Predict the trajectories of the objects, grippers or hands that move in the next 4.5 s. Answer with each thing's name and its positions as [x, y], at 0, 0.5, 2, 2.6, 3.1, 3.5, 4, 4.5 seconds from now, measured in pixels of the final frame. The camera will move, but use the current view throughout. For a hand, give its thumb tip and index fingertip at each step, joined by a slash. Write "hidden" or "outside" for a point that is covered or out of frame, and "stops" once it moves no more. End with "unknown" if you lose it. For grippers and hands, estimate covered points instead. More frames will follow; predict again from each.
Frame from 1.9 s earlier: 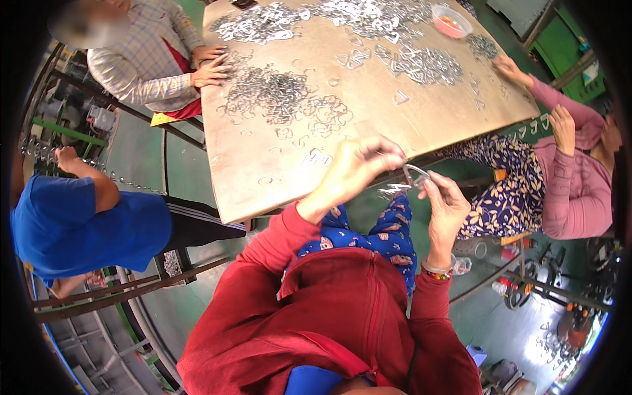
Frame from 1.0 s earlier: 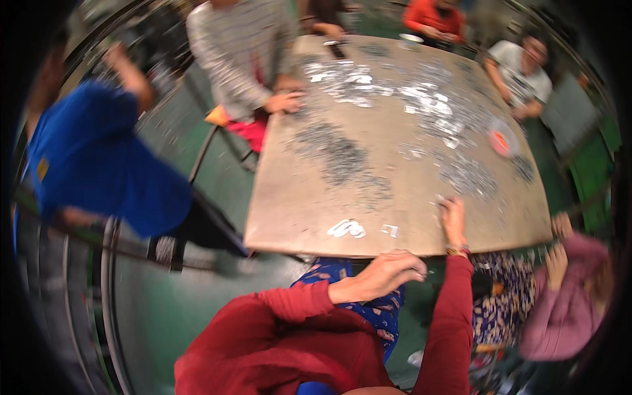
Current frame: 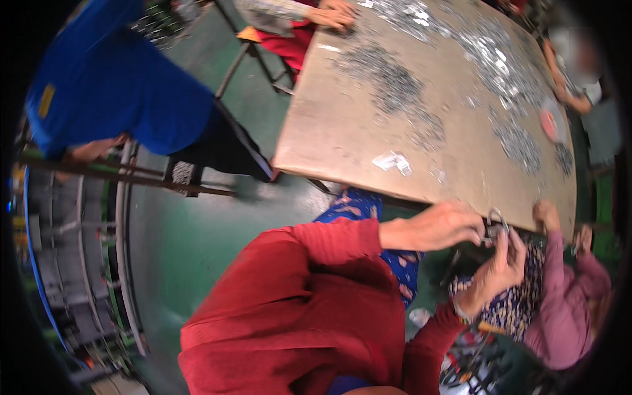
chain of linked metal hooks: [488, 237] [474, 231] [459, 226] [466, 235] [459, 230] [446, 234] [469, 233] [484, 229]
silver triangular metal hook: [497, 222] [480, 223] hidden hidden hidden hidden hidden hidden
left hand: [476, 242]/[477, 235] [464, 233]/[465, 228] [463, 217]/[465, 215] [464, 229]/[466, 228] [452, 224]/[456, 224] [452, 224]/[454, 225] [457, 231]/[461, 231] [469, 234]/[472, 229]
right hand: [501, 234]/[509, 227] [486, 233]/[493, 229] [466, 232]/[472, 226] [475, 238]/[480, 234] [501, 156]/[503, 150] [485, 167]/[485, 165] [496, 174]/[494, 169] [486, 235]/[499, 223]

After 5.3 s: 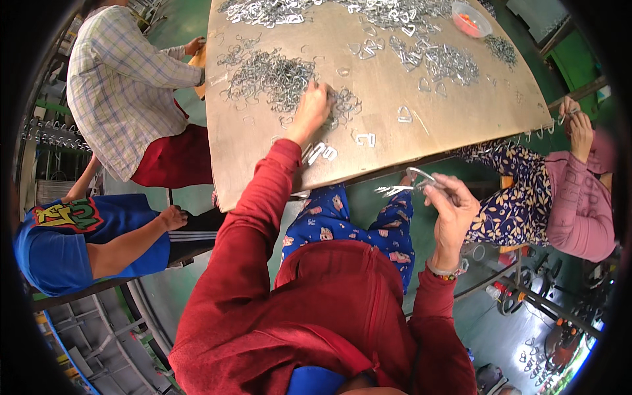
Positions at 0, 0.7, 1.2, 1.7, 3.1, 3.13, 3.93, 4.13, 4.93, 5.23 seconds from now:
chain of linked metal hooks: [405, 185] [406, 196] [404, 190] [425, 187] [413, 177] [414, 177] [412, 174] [405, 179] [388, 186] [391, 186]
silver triangular metal hook: [405, 115] [405, 115] [405, 115] [405, 115] [417, 141] [419, 147] [407, 165] [412, 169] [420, 172] [424, 175]
left hand: [329, 97]/[328, 90] [351, 92]/[353, 86] [375, 107]/[377, 106] [418, 190]/[419, 182] [404, 190]/[404, 183] [405, 189]/[404, 181] [402, 187]/[403, 181] [401, 192]/[402, 175] [274, 108]/[275, 105] [260, 103]/[261, 102]
right hand: [428, 187]/[434, 175] [434, 198]/[443, 184] [428, 192]/[440, 174] [423, 194]/[432, 183] [431, 146]/[436, 127] [433, 154]/[440, 132] [417, 175]/[425, 162] [422, 182]/[431, 169] [432, 178]/[441, 167] [440, 179]/[448, 166]

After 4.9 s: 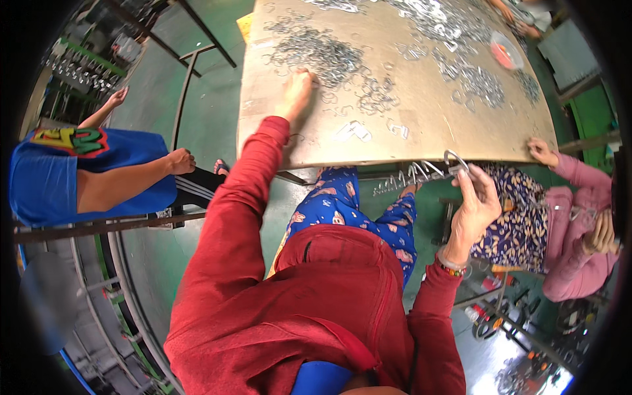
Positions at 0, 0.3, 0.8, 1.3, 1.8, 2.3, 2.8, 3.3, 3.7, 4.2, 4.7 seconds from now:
chain of linked metal hooks: [420, 174] [424, 174] [438, 177] [454, 170] [439, 194] [436, 190] [438, 171] [451, 160] [471, 159] [443, 192] [450, 205]
silver triangular metal hook: hidden hidden hidden hidden hidden [465, 134] [463, 147] [457, 145] [473, 154] [462, 147] [473, 167]
left hand: [311, 83]/[313, 81] [303, 74]/[303, 73] [456, 164]/[457, 154] [452, 156]/[461, 155] [427, 163]/[427, 163] [434, 159]/[432, 161] [425, 147]/[426, 139] [301, 60]/[292, 51] [336, 68]/[328, 61] [324, 43]/[320, 42] [332, 32]/[330, 24]
right hand: [461, 173]/[470, 165] [468, 175]/[476, 165] [465, 170]/[469, 160] [468, 172]/[471, 162] [451, 103]/[453, 99] [467, 145]/[472, 134] [465, 162]/[469, 152] [456, 162]/[462, 152] [473, 167]/[478, 158] [463, 161]/[470, 150] [472, 177]/[480, 167]

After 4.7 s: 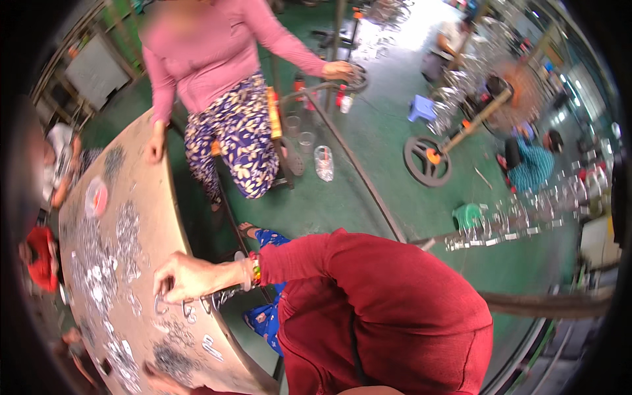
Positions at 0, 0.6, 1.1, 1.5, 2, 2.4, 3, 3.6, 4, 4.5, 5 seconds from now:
chain of linked metal hooks: [197, 303] [199, 294] [208, 305] [205, 300] [206, 308] [211, 310] [196, 289] [187, 296] [180, 301] [172, 288] [175, 289]
silver triangular metal hook: [162, 304] [185, 279] [194, 284] [193, 282] [192, 287] [192, 285] [187, 281] hidden hidden hidden hidden
left hand: [146, 362]/[142, 362] [174, 321]/[173, 321] [164, 352]/[162, 352] [167, 342]/[168, 345] [169, 353]/[167, 352] [164, 340]/[166, 347] [162, 311]/[162, 310] [170, 289]/[166, 288] [169, 298]/[167, 299] [174, 290]/[171, 292] [182, 294]/[177, 296]
right hand: [168, 300]/[160, 294] [189, 273]/[179, 267] [201, 278]/[188, 275] [201, 276]/[187, 272] [199, 281]/[185, 275] [199, 279]/[185, 274] [192, 274]/[182, 269] [180, 286]/[170, 284] [143, 238]/[142, 237] [150, 251]/[139, 248] [150, 245]/[146, 251]

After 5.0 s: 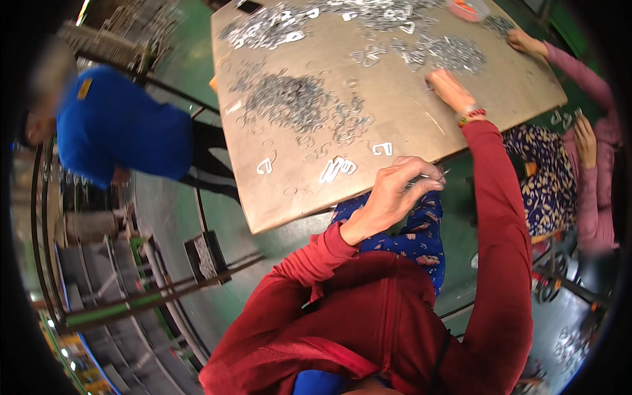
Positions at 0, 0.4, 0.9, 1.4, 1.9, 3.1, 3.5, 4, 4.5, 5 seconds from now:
chain of linked metal hooks: [440, 176] [437, 174] [450, 165] [429, 185] [421, 165] [444, 139] [549, 230] hidden hidden hidden
silver triangular metal hook: [431, 84] [432, 108] [431, 169] [442, 175] [430, 159] hidden hidden hidden hidden hidden
left hand: [434, 185]/[432, 178] [423, 191]/[421, 186] [427, 194]/[423, 184] [325, 124]/[326, 122] [307, 108]/[303, 100] [557, 180]/[555, 178] unknown
right hand: [439, 87]/[430, 80] [442, 93]/[435, 77] [441, 178]/[444, 159] [449, 179]/[450, 163] [443, 165]/[444, 147] [553, 212]/[561, 196] unknown

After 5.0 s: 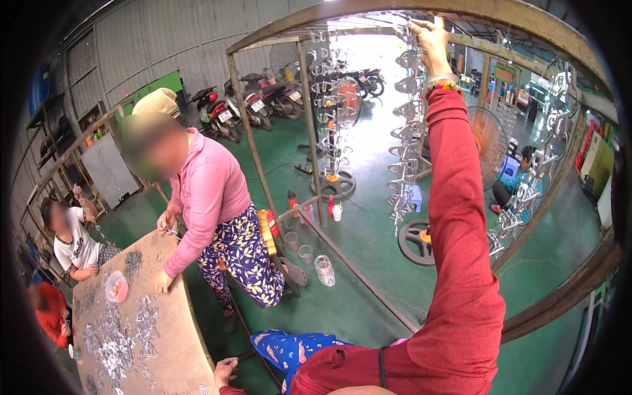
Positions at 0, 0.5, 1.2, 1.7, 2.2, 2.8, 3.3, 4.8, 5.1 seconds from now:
chain of linked metal hooks: [407, 123] [392, 177] [392, 177] [392, 177] [392, 177] [392, 177] hidden hidden hidden
left hand: [236, 361]/[236, 360] [234, 361]/[234, 359] [235, 366]/[236, 364] [237, 366]/[237, 365] [237, 363]/[237, 359] [240, 332]/[240, 328] [220, 393]/[219, 391] [206, 374]/[205, 374] [211, 378]/[210, 378]
right hand: [406, 22]/[409, 18] [402, 46]/[410, 37] [393, 242]/[407, 236] [381, 228]/[385, 232] [391, 228]/[394, 229] [265, 313]/[266, 316] [237, 388]/[227, 387] [191, 359]/[185, 357] [196, 367]/[192, 366]

